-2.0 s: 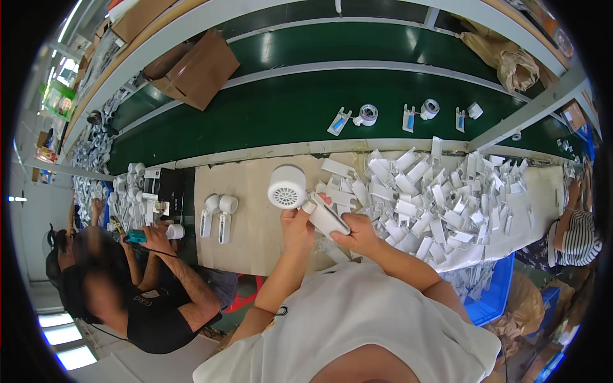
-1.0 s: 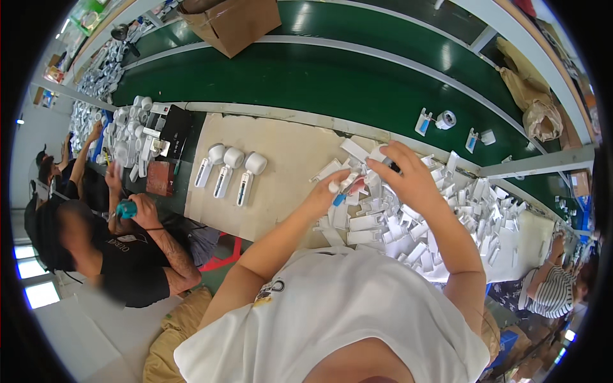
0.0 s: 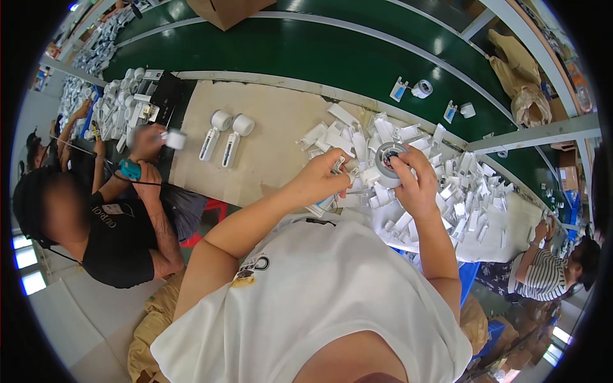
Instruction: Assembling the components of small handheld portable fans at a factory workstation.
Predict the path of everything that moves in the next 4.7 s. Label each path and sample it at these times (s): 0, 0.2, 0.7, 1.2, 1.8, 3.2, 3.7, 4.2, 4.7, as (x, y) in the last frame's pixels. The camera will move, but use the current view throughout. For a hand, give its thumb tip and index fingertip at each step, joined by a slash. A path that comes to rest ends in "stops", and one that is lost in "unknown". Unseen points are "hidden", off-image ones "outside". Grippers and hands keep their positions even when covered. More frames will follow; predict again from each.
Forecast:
white handheld fan: (369, 172) (366, 172) (354, 187) (325, 144) (318, 137) (306, 122) (258, 143) (242, 133) (242, 133)
white handheld fan: (414, 89) (414, 89) (414, 89) (414, 89) (414, 89) (414, 89) (414, 89) (358, 81) (346, 147)
white plastic handle cover: hidden hidden hidden (350, 138) (334, 156) (330, 147) hidden hidden hidden
left hand: (347, 180)/(351, 170) (345, 181)/(349, 171) (340, 204)/(341, 193) (323, 151)/(331, 147) (314, 140)/(319, 135) (312, 130)/(311, 119) (258, 152)/(254, 145) (272, 129)/(269, 116) (322, 132)/(327, 125)
right hand: (398, 169)/(390, 158) (398, 169)/(386, 159) (366, 196)/(355, 169) (354, 150)/(360, 130) (333, 171)/(337, 141) (335, 161)/(339, 160) (370, 96)/(369, 76) (370, 91)/(359, 78) (369, 159)/(366, 128)

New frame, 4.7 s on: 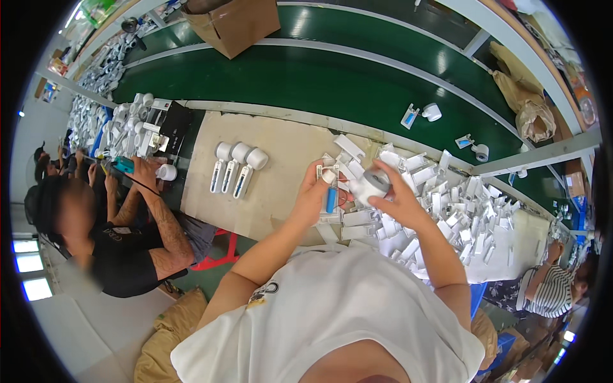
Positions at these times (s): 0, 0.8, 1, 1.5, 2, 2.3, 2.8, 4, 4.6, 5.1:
white handheld fan: (352, 188) (369, 254) (371, 252) (376, 235) (371, 223) (364, 222) (322, 166) (341, 223) (334, 269) (334, 270)
left hand: (329, 173)/(334, 164) (349, 217)/(349, 204) (348, 218)/(348, 203) (347, 213)/(350, 200) (347, 210)/(347, 195) (346, 228)/(347, 213) (318, 181)/(330, 187) (328, 223)/(326, 208) (333, 224)/(342, 216) (338, 233)/(344, 219)
right hand: (375, 199)/(372, 167) (403, 215)/(393, 200) (399, 216)/(393, 193) (396, 213)/(397, 186) (395, 208)/(392, 186) (375, 219)/(365, 194) (362, 154)/(345, 146) (367, 221)/(355, 181) (402, 211)/(391, 210) (401, 210)/(389, 210)

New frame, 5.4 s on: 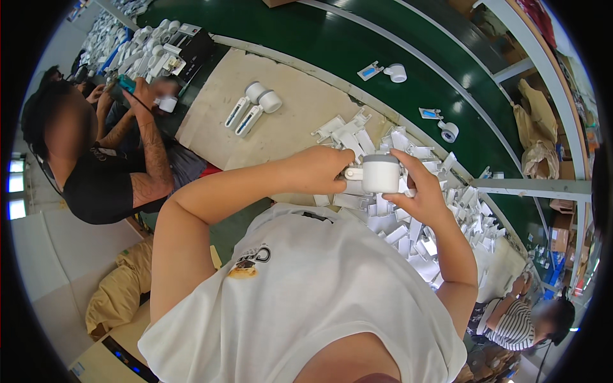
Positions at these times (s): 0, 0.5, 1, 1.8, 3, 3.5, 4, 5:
white handheld fan: (362, 174) (356, 174) (355, 174) (352, 144) (274, 137) (251, 119) stops
white handheld fan: (386, 72) (386, 72) (386, 72) (386, 72) (386, 72) (347, 30) (360, 62) (381, 182)
left hand: (341, 183)/(346, 167) (336, 186)/(337, 170) (342, 188)/(345, 176) (350, 147)/(356, 140) (273, 146)/(270, 141) (250, 130)/(248, 116) (334, 119)/(352, 124) (353, 176)/(353, 161)
right hand: (388, 197)/(393, 155) (383, 192)/(386, 150) (383, 180)/(383, 149) (357, 176)/(391, 138) (341, 128)/(342, 119) (362, 64)/(355, 49) (385, 120)/(373, 104) (408, 175)/(398, 161)

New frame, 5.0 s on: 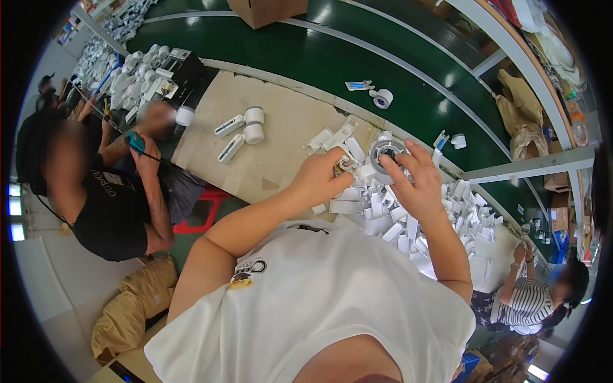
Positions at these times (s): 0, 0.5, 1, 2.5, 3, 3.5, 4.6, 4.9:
white handheld fan: (368, 169) (348, 200) (311, 164) (314, 128) (276, 145) (263, 137) (260, 144) (260, 144)
white handheld fan: (374, 93) (374, 93) (374, 93) (374, 93) (374, 93) (337, 69) (352, 166) (367, 181)
left hand: (346, 178)/(345, 165) (337, 211)/(332, 200) (306, 161)/(319, 166) (319, 134)/(323, 126) (273, 157)/(269, 148) (273, 140)/(270, 133) (328, 155)/(336, 157) (342, 171)/(346, 176)
right hand: (396, 172)/(385, 159) (363, 207)/(352, 184) (355, 158)/(337, 154) (340, 167)/(336, 167) (334, 128)/(339, 113) (355, 103)/(344, 83) (379, 186)/(365, 159) (360, 198)/(385, 156)

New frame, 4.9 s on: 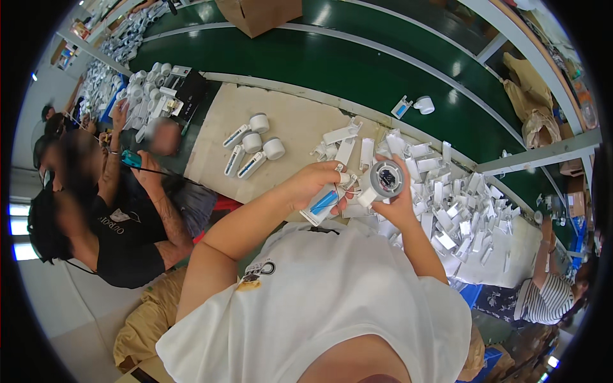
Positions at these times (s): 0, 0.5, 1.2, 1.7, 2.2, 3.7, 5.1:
white handheld fan: (364, 190) (348, 188) (356, 182) (352, 171) (326, 175) (314, 158) (253, 169)
white plastic handle cover: hidden hidden hidden hidden (335, 209) (351, 178) hidden
left hand: (346, 178)/(351, 182) (343, 172)/(351, 175) (344, 192)/(344, 177) (341, 183)/(341, 178) (321, 174)/(330, 172) (315, 162)/(319, 154) (251, 179)/(248, 169)
right hand: (367, 203)/(389, 157) (365, 203)/(364, 171) (384, 197)/(386, 164) (373, 168)/(363, 139) (345, 216)/(336, 206) (350, 189)/(353, 158) (362, 138)/(361, 127)

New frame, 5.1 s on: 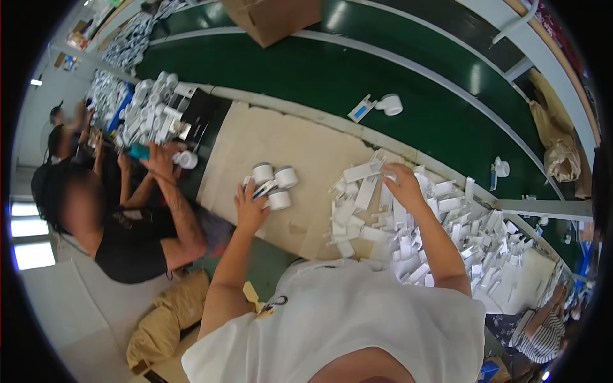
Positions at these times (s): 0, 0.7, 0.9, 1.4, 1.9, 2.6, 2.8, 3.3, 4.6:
white handheld fan: (257, 177) (216, 146) stops
white handheld fan: (277, 182) (237, 135) stops
white handheld fan: (269, 202) (232, 164) stops
white handheld fan: (379, 105) (379, 131) (374, 175) (390, 238) (395, 245) (387, 239) (366, 226) (341, 221) (360, 228)
white plastic handle cover: hidden hidden hidden hidden hidden hidden hidden (355, 227) (380, 239)
left hand: (267, 209)/(264, 199) (286, 170)/(288, 162) (338, 160)/(348, 162) (353, 209)/(379, 212) (372, 245)/(378, 232) (372, 244)/(373, 231) (359, 230)/(364, 227) (340, 223)/(349, 217) (362, 225)/(369, 210)
right hand: (387, 180)/(387, 167) (395, 134)/(381, 121) (395, 175)/(386, 170) (415, 229)/(407, 227) (419, 244)/(408, 243) (402, 245)/(392, 217) (395, 222)/(390, 208) (369, 240)/(369, 220) (379, 251)/(387, 232)

